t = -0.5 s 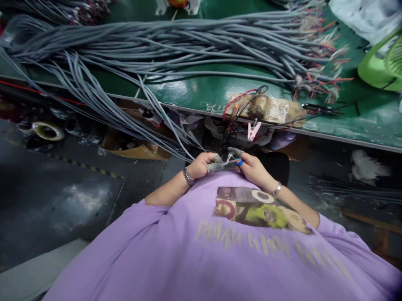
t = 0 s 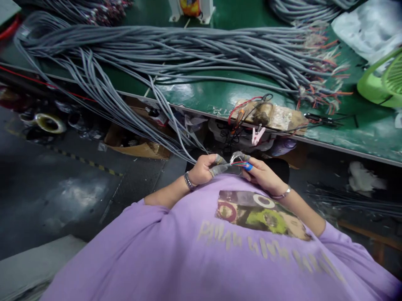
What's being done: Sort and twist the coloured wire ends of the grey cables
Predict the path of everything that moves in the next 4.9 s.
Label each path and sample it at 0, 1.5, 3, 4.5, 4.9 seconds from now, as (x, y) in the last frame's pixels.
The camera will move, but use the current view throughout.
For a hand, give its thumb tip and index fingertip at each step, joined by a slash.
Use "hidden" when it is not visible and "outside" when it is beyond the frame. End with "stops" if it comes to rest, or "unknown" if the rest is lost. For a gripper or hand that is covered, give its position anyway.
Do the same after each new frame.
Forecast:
grey cable with coloured wire ends: (224, 166) (225, 179) (244, 150) (242, 155) (225, 164)
left hand: (230, 173)/(225, 169) (228, 181)/(228, 179) (255, 151)/(243, 153) (248, 156)/(242, 157) (229, 150)/(229, 145)
right hand: (242, 165)/(237, 169) (247, 154)/(245, 162) (267, 122)/(251, 137) (271, 121)/(252, 138) (267, 129)/(259, 143)

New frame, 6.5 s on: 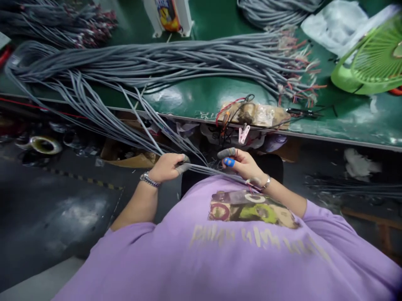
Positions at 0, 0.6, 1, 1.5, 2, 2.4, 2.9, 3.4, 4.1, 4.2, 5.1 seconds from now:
grey cable with coloured wire ends: (192, 167) (222, 155) (216, 161) (204, 151) (215, 159) (216, 157) (216, 164) (219, 171) (221, 170) (221, 167) (234, 146)
left hand: (189, 166)/(187, 165) (221, 155)/(223, 164) (217, 161)/(217, 168) (205, 152)/(209, 156) (215, 159)/(216, 164) (213, 157)/(215, 162) (213, 165)/(214, 164) (219, 173)/(219, 173) (222, 175)/(222, 171) (220, 172)/(221, 167) (238, 148)/(236, 147)
right hand: (224, 161)/(220, 156) (237, 157)/(234, 149) (219, 158)/(221, 157) (226, 159)/(227, 163) (220, 157)/(219, 151) (220, 160)/(224, 163) (224, 162)/(225, 146) (228, 157)/(231, 165) (230, 151)/(239, 156) (238, 143)/(245, 151) (248, 118)/(241, 135)

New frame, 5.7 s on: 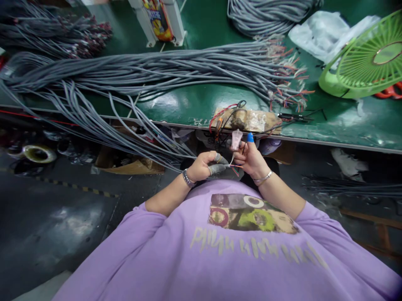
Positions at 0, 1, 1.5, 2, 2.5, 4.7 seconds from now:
grey cable with coloured wire ends: (225, 166) (229, 153) (223, 169) (200, 155) (209, 161) hidden
left hand: (227, 169)/(226, 166) (232, 155)/(230, 153) (226, 170)/(223, 167) (202, 155)/(201, 160) (213, 162)/(209, 165) (232, 179)/(233, 179)
right hand: (250, 129)/(237, 147) (238, 125)/(233, 140) (246, 131)/(236, 147) (227, 153)/(225, 158) (221, 159)/(224, 161) (223, 164)/(228, 168)

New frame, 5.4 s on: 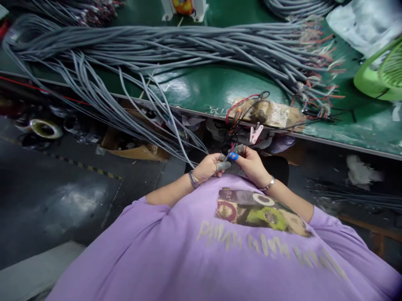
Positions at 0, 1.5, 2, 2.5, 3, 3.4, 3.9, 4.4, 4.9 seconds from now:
grey cable with coloured wire ends: (226, 162) (223, 160) (226, 166) (225, 163) (226, 165) (217, 153) (217, 154) (220, 158) (218, 155)
left hand: (234, 163)/(225, 164) (226, 161)/(223, 160) (231, 170)/(228, 167) (228, 164)/(227, 165) (230, 170)/(229, 171) (218, 155)/(220, 158) (219, 155)/(220, 158) (220, 158)/(219, 162) (217, 156)/(217, 160)
right hand: (228, 155)/(233, 154) (240, 158)/(236, 162) (241, 165)/(238, 166) (243, 164)/(241, 166) (239, 160)/(242, 161) (243, 160)/(238, 154) (237, 161)/(232, 161) (233, 157)/(228, 146) (235, 165)/(227, 152)

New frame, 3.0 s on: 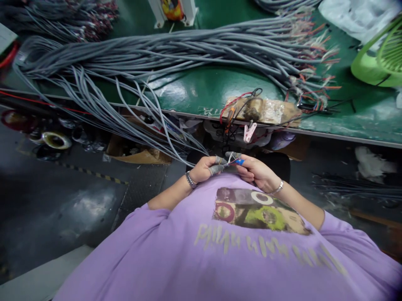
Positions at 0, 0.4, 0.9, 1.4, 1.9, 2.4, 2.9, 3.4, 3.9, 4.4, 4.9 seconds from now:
grey cable with coloured wire ends: (223, 166) (213, 154) (214, 155) (216, 159) (214, 156) (225, 172) (232, 147) (237, 145) (239, 146) (231, 159) (237, 150)
left hand: (226, 170)/(226, 171) (212, 156)/(216, 159) (214, 156)/(216, 159) (215, 159)/(216, 162) (211, 157)/(213, 161) (223, 176)/(223, 176) (235, 150)/(233, 148) (242, 146)/(239, 145) (245, 149)/(240, 149) (233, 161)/(232, 159) (242, 152)/(239, 149)
right hand: (236, 160)/(238, 160) (240, 159)/(235, 153) (235, 160)/(230, 160) (228, 156)/(223, 147) (230, 165)/(222, 152) (239, 164)/(239, 167) (251, 127)/(247, 140) (255, 114)/(245, 133) (259, 115)/(245, 134) (259, 119)/(245, 137) (257, 121)/(252, 137)

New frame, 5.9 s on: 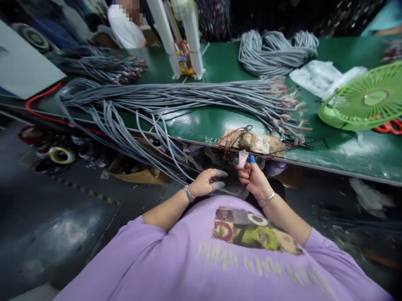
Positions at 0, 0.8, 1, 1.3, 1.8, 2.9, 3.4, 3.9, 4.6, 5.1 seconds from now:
grey cable with coloured wire ends: hidden (197, 115) (175, 92) (191, 98) (246, 194) (225, 180) (225, 185) (225, 190) (219, 186) (217, 185)
left hand: (224, 182)/(226, 175) (200, 121)/(192, 118) (185, 86)/(176, 99) (199, 97)/(189, 103) (248, 199)/(239, 196) (228, 182)/(224, 185) (228, 190)/(224, 188) (226, 197)/(226, 193) (219, 189)/(218, 188) (218, 188)/(214, 191)
right hand: (248, 154)/(245, 166) (234, 169)/(236, 174) (231, 169)/(233, 174) (229, 170)/(231, 175) unknown

